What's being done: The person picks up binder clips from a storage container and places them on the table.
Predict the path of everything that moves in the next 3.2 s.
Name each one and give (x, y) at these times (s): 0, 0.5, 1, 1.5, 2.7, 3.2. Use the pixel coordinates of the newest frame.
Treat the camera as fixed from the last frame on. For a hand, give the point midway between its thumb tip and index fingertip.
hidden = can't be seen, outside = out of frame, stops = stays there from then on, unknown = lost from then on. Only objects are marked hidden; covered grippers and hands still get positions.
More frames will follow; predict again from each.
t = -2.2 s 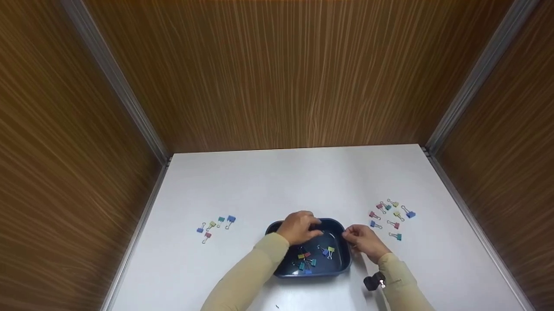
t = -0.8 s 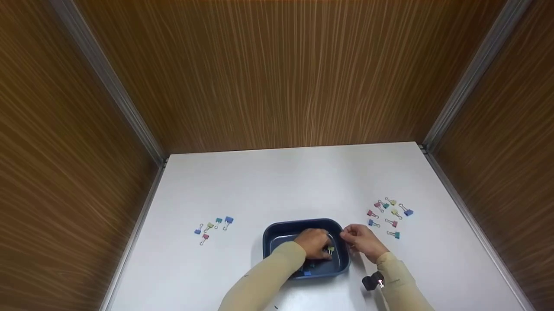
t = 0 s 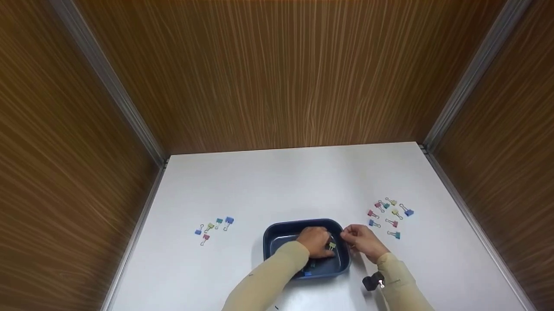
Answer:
yellow binder clip: (332, 245) (335, 246) (336, 243) (336, 239) (264, 219) (235, 237)
left hand: (334, 248) (335, 246) (338, 243) (341, 238) (271, 216) (242, 233)

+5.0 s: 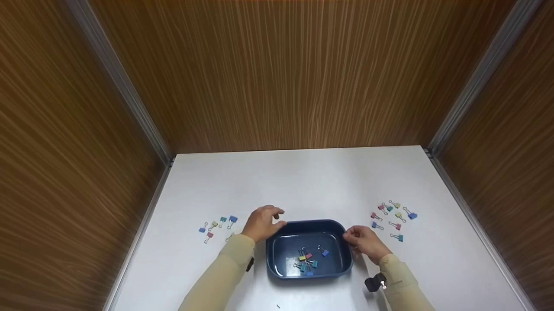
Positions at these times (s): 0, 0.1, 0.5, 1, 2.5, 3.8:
blue binder clip: (325, 252) (325, 252) (325, 252) (325, 252) (325, 253) (330, 236)

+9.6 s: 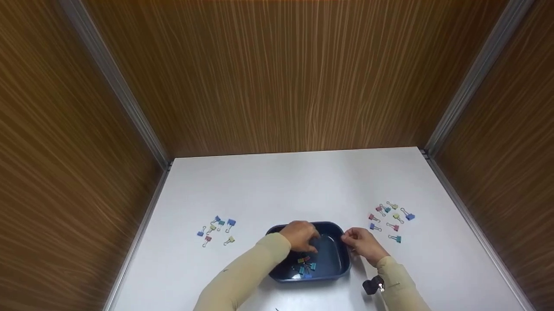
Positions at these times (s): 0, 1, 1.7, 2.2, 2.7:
teal binder clip: (313, 266) (320, 253) (321, 254) (326, 248) (323, 238)

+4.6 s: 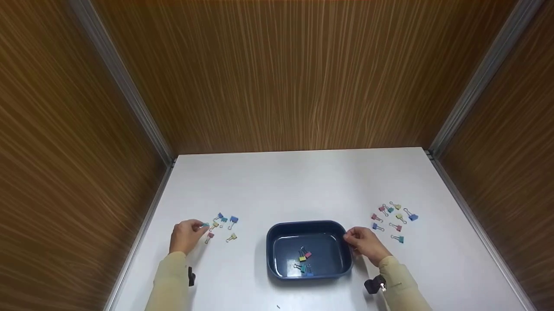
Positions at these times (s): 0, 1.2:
left hand: (211, 224) (203, 234)

